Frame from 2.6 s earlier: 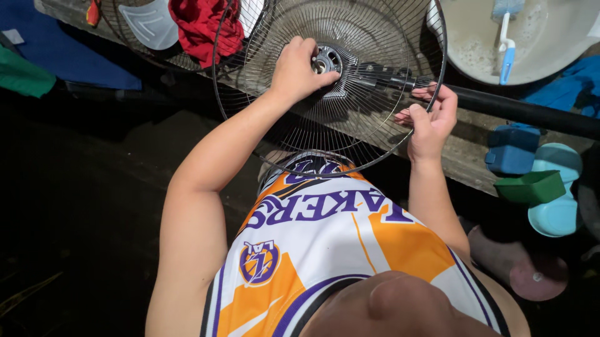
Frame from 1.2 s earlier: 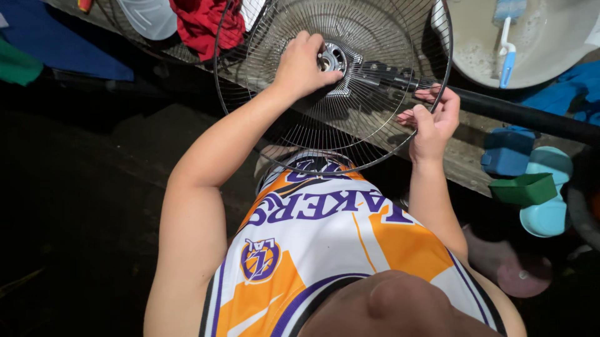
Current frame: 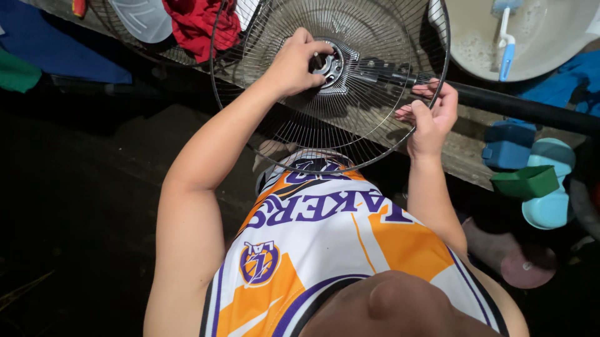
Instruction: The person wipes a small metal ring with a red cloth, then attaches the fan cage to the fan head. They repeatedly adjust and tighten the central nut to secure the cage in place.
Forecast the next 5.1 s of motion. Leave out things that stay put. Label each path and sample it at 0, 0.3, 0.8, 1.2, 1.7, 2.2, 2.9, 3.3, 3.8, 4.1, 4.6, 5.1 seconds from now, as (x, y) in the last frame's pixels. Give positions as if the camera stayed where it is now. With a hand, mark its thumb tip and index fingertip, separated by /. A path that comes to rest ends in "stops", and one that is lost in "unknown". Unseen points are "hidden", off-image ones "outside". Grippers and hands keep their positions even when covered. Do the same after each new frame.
black wire rear fan cage: (329, 62) (332, 62) (330, 61) (331, 60) (301, 62) (308, 66) (304, 64) (304, 62) (306, 62) (309, 63) (308, 65) (304, 64)
small metal ring nut: (322, 64) (322, 63) (320, 65) (318, 67) (306, 63) (301, 63) (311, 61) (312, 61) (312, 62) (313, 63) stops
left hand: (323, 81)/(329, 50) (310, 74)/(326, 29) (305, 64)/(326, 51) (306, 60)/(329, 33) (207, 35)/(193, 5) (217, 67)/(226, 48) (227, 83)/(240, 51) (227, 84)/(241, 50) (227, 88)/(242, 52) (228, 89)/(243, 53) (228, 93)/(241, 56) (223, 93)/(240, 54)
right hand: (419, 101)/(434, 82) (421, 101)/(436, 83) (422, 100)/(434, 83) (427, 101)/(437, 87) (386, 110)/(414, 92) (310, 93)/(316, 43) (317, 84)/(320, 53) (314, 83)/(322, 53) (309, 84)/(323, 52) (309, 83)/(322, 51) (300, 81)/(318, 48) (300, 81)/(314, 49)

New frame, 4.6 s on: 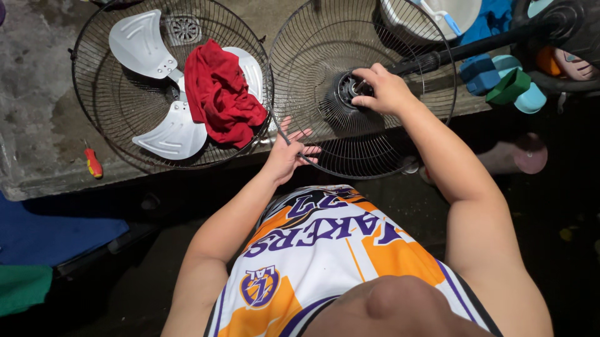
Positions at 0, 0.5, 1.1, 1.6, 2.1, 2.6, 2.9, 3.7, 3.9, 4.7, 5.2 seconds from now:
black wire rear fan cage: (360, 87) (360, 87) (360, 83) (367, 82) (369, 75) (369, 74) (369, 74) (369, 77) (369, 77) (368, 77) (374, 75)
small metal ring nut: (356, 89) (357, 89) (357, 85) (361, 85) (361, 82) (358, 83) (359, 82) (361, 82) (361, 82) (363, 81) (366, 81)
left hand: (302, 148)/(289, 117) (302, 148)/(290, 116) (286, 135)/(248, 108) (374, 96)/(350, 77) (376, 86)/(350, 76) (373, 84)/(350, 76) (372, 82)/(351, 75) (373, 86)/(356, 72) (373, 87)/(357, 72) (372, 92)/(361, 70) (378, 90)/(361, 68)
right hand: (355, 104)/(355, 73) (354, 104)/(351, 76) (355, 101)/(355, 69) (386, 111)/(376, 80) (408, 122)/(385, 83) (408, 120)/(387, 79) (408, 120)/(387, 79) (408, 120)/(385, 79) (407, 121)/(385, 80) (408, 120)/(384, 80) (405, 108)/(402, 68)

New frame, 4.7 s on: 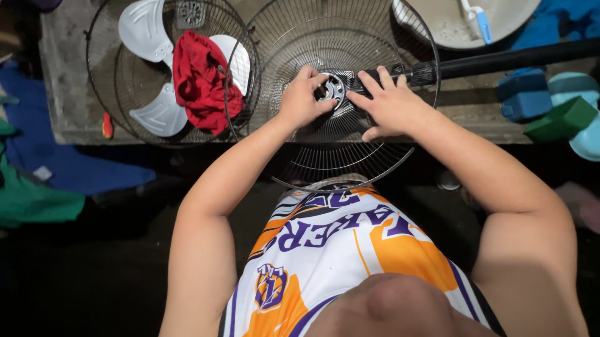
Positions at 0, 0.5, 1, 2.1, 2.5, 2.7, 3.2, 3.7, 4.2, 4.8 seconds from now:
left hand: (335, 104)/(327, 77) (338, 104)/(325, 76) (336, 96)/(319, 74) (334, 102)/(328, 78) (330, 103)/(330, 80) (331, 104)/(331, 80) (331, 109)/(332, 82) (327, 113)/(328, 91) (316, 111)/(333, 100) (309, 95)/(332, 111)
right hand: (369, 142)/(349, 93) (358, 129)/(360, 84) (409, 126)/(443, 106) (402, 143)/(424, 100) (403, 144)/(424, 100) (403, 143)/(424, 101) (402, 145)/(426, 100) (405, 139)/(423, 107) (392, 151)/(400, 139) (348, 179)/(359, 167)

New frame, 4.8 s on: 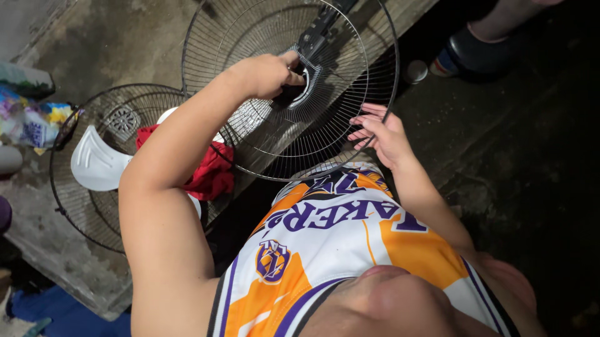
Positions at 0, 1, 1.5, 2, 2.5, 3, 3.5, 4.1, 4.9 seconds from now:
left hand: (277, 88)/(305, 84) (296, 99)/(267, 84) (302, 215)/(289, 213) (250, 196)/(238, 197) (262, 166)/(233, 163) (242, 150)/(202, 130) (244, 151)/(211, 132) stops
right hand: (367, 120)/(364, 106) (319, 86)/(276, 66) (315, 79)/(282, 91) (305, 76)/(282, 94) (299, 81)/(282, 93) (295, 86)/(278, 94) (304, 91)/(277, 102) (279, 92)/(274, 81) (280, 88)/(280, 76)

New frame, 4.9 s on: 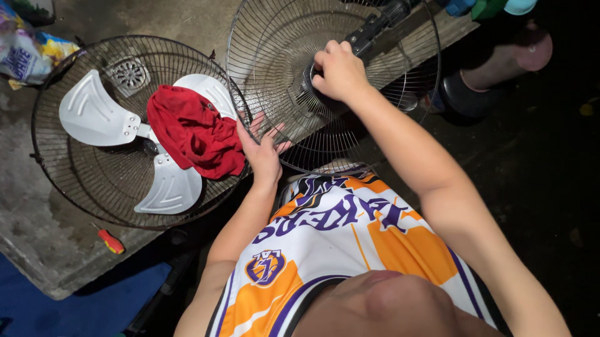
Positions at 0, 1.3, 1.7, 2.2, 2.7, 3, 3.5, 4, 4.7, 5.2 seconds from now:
black wire rear fan cage: (332, 75) (336, 69) (336, 69) (334, 71) (332, 69) (333, 71) (333, 69) (333, 69) (338, 69) (341, 65)
left hand: (271, 135)/(242, 111) (261, 137)/(238, 122) (261, 136)/(241, 121) (257, 134)/(247, 124) (259, 133)/(251, 122) (260, 134)/(252, 123) (263, 133)/(255, 123) (263, 132)/(253, 123) (341, 101)/(307, 67) (349, 57)/(316, 75)
right hand: (317, 81)/(320, 70) (351, 91)/(324, 80) (343, 92)/(331, 67) (319, 81)/(328, 63) (315, 76)/(332, 58) (315, 75)/(335, 58) (316, 72)/(338, 59) (317, 69)/(339, 59) (355, 101)/(345, 63) (385, 96)/(369, 70)

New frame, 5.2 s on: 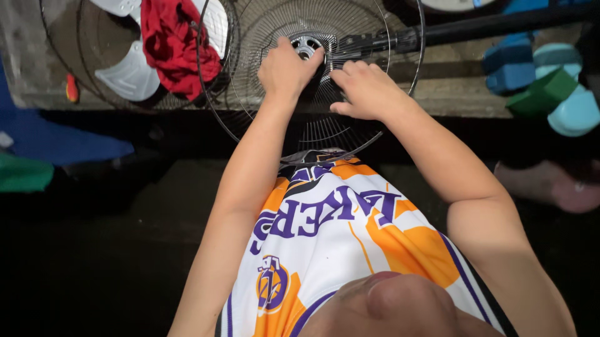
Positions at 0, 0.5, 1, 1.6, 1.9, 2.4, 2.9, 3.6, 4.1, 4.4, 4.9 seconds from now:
left hand: (321, 51)/(286, 51) (320, 48)/(290, 47) (319, 49)/(292, 46) (320, 50)/(293, 46) (319, 51)/(294, 46) (319, 51)/(295, 47) (320, 52)/(294, 45) (320, 61)/(296, 42) (302, 73)/(319, 46) (301, 72)/(322, 50) (299, 72)/(320, 52)
right hand: (336, 111)/(336, 77) (345, 111)/(330, 52) (345, 110)/(330, 54) (345, 111)/(331, 54) (346, 111)/(331, 55) (346, 109)/(331, 55) (346, 110)/(333, 55) (348, 105)/(360, 74) (353, 133)/(391, 126) (324, 142)/(365, 132) (323, 148)/(366, 132)

